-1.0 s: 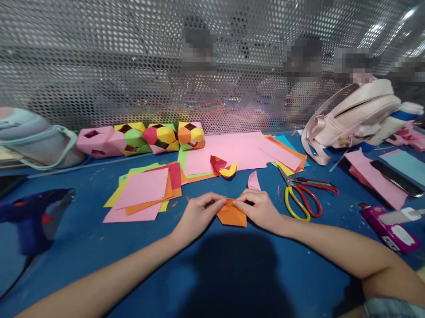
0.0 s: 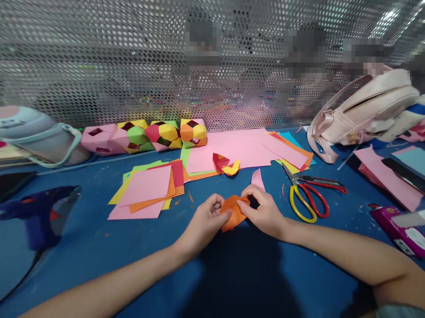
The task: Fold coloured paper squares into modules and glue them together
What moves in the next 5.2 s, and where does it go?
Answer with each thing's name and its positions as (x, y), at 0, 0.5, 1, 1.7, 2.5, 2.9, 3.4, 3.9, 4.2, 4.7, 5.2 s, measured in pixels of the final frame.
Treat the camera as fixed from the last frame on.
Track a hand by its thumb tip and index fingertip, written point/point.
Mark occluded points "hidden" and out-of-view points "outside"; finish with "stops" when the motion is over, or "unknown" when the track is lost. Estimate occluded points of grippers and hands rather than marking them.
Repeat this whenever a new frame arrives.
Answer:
left hand: (235, 209)/(225, 208) (234, 211)/(229, 210) (230, 209)/(235, 206) (233, 206)/(237, 207) (232, 207)/(237, 208) (229, 204)/(235, 209) (226, 201)/(230, 205) (228, 203)/(232, 203) (230, 199)/(238, 201) (230, 200)/(239, 203) (230, 202)/(237, 206)
right hand: (241, 202)/(242, 203) (242, 209)/(237, 214) (236, 209)/(233, 204) (237, 205)/(236, 207) (236, 208)/(235, 210) (235, 209)/(235, 209) (239, 201)/(237, 203) (240, 199)/(236, 203) (238, 202)/(236, 202) (238, 201)/(237, 206) (237, 202)/(237, 208)

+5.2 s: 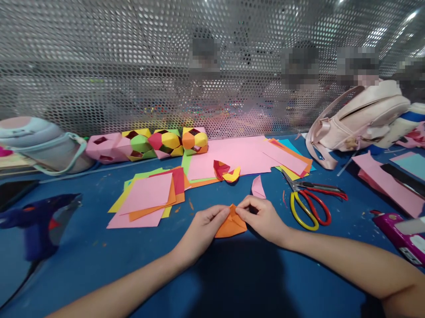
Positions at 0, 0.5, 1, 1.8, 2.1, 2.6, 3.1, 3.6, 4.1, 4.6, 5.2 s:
orange folded paper module: (231, 223) (232, 225) (232, 229) (231, 234) (233, 237) (229, 224) (230, 225) (229, 228) (231, 218) (229, 220) (230, 224)
left hand: (231, 209)/(238, 213) (230, 211)/(235, 220) (230, 214)/(236, 219) (232, 218)/(232, 226) (233, 220)/(234, 229) (229, 217)/(232, 218) (229, 213)/(234, 220) (228, 213)/(235, 211) (226, 211)/(229, 206) (226, 212)/(228, 214) (227, 217)/(232, 216)
right hand: (238, 209)/(238, 216) (238, 211)/(237, 215) (237, 212)/(236, 216) (235, 215)/(235, 220) (236, 216)/(234, 223) (234, 219)/(233, 216) (238, 213)/(240, 221) (236, 215)/(238, 225) (238, 212)/(238, 217) (237, 215)/(241, 222) (236, 214)/(237, 223)

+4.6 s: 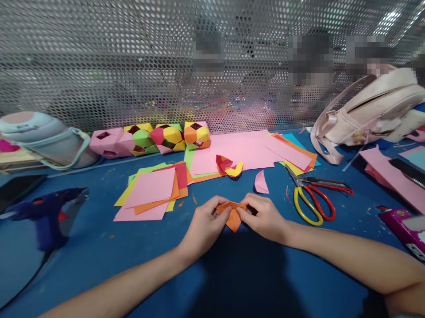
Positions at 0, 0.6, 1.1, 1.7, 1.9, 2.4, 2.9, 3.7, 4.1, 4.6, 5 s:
orange folded paper module: (232, 215) (233, 218) (222, 203) (229, 208) (230, 211) (230, 213) (231, 217) (232, 223) (220, 196) (226, 195) (224, 196)
pink folded paper module: (261, 183) (261, 183) (260, 183) (243, 199) (241, 197) (247, 189) (237, 216) (231, 211) stops
left hand: (229, 207)/(231, 208) (230, 211)/(235, 210) (223, 199)/(224, 195) (226, 200)/(231, 199) (228, 200)/(231, 203) (226, 203)/(229, 205) (231, 202)/(235, 206) (227, 203)/(227, 203) (226, 203)/(220, 205) (231, 201)/(230, 200) (228, 202)/(232, 204)
right hand: (240, 209)/(244, 216) (240, 209)/(240, 218) (267, 174)/(256, 166) (251, 190)/(246, 189) (247, 191)/(245, 189) (258, 179)/(254, 178) (244, 202)/(239, 205) (237, 210)/(237, 205) (241, 199)/(239, 204) (242, 202)/(242, 209) (240, 203)/(240, 207)

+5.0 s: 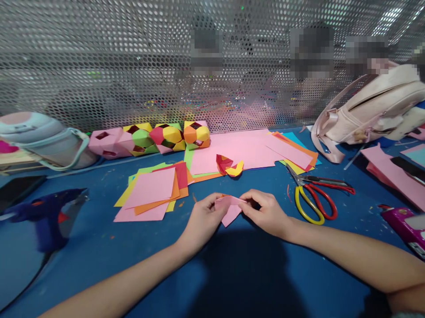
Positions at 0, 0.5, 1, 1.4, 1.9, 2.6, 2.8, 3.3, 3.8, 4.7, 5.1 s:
orange folded paper module: (225, 196) (229, 200) (244, 210) (237, 206) (229, 201) (243, 206) (222, 217) (221, 221) (227, 201) (236, 222) (235, 207)
pink folded paper module: (230, 209) (233, 212) (232, 212) (237, 218) (234, 216) (233, 208) (231, 205) (230, 208) (233, 213) (232, 210) (233, 208)
left hand: (229, 202)/(232, 203) (232, 203)/(234, 213) (229, 204)/(227, 216) (234, 210)/(238, 210) (232, 210)/(237, 208) (231, 199)/(231, 211) (229, 196)/(229, 207) (232, 199)/(236, 198) (234, 204)/(238, 210) (232, 204)/(231, 206) (234, 199)/(237, 197)
right hand: (241, 203)/(241, 207) (243, 200)/(241, 205) (246, 196)/(243, 200) (238, 208)/(237, 211) (240, 205)/(241, 212) (245, 196)/(239, 198) (243, 199)/(241, 204) (241, 205)/(243, 210) (244, 201)/(240, 205) (241, 204)/(245, 210) (239, 200)/(250, 207)

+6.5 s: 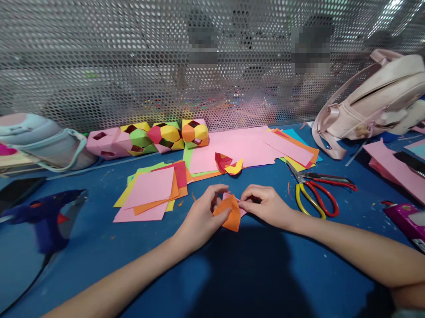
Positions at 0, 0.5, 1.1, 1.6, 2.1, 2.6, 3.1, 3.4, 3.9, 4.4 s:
orange folded paper module: (230, 214) (231, 215) (239, 217) (243, 209) (240, 209) (231, 208) (235, 212) (236, 216) stops
pink folded paper module: (242, 209) (237, 218) (229, 208) (233, 213) (225, 208) (233, 198) hidden hidden hidden hidden
left hand: (229, 208)/(229, 192) (229, 207)/(236, 204) (242, 211)/(246, 202) (238, 204)/(244, 197) (241, 210)/(238, 201) (233, 203)/(234, 200) (235, 205)/(236, 209) (237, 202)/(241, 205) (235, 201)/(243, 202) (235, 201)/(241, 201)
right hand: (239, 203)/(242, 207) (240, 206)/(235, 203) (240, 201)/(240, 205) (246, 194)/(246, 199) (244, 196)/(244, 201) (239, 201)/(237, 202) (241, 199)/(243, 208) (242, 203)/(243, 212) (242, 204)/(243, 212) (242, 201)/(240, 208)

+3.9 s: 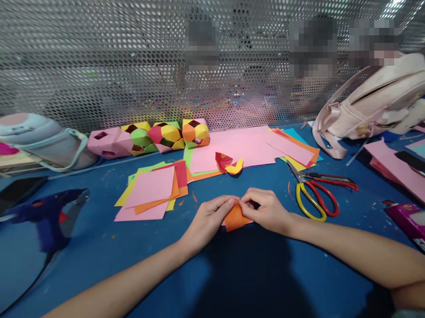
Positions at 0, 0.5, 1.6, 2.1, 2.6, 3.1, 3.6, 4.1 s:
orange folded paper module: (236, 217) (236, 216) (235, 204) (235, 204) (239, 194) (245, 184) (238, 188) (234, 195)
pink folded paper module: hidden hidden (246, 206) (245, 206) (225, 200) (224, 196) (231, 207) (233, 209)
left hand: (236, 200)/(244, 201) (236, 201)/(242, 200) (232, 200)/(238, 192) (232, 199)/(237, 192) (230, 194)/(234, 188) (221, 190)/(224, 195) (229, 197)/(224, 204) (228, 200)/(224, 207)
right hand: (242, 203)/(243, 211) (242, 201)/(240, 207) (248, 192)/(249, 198) (244, 194)/(244, 201) (252, 186)/(252, 191) (255, 176)/(257, 180) (246, 188)/(253, 189) (245, 200)/(247, 199)

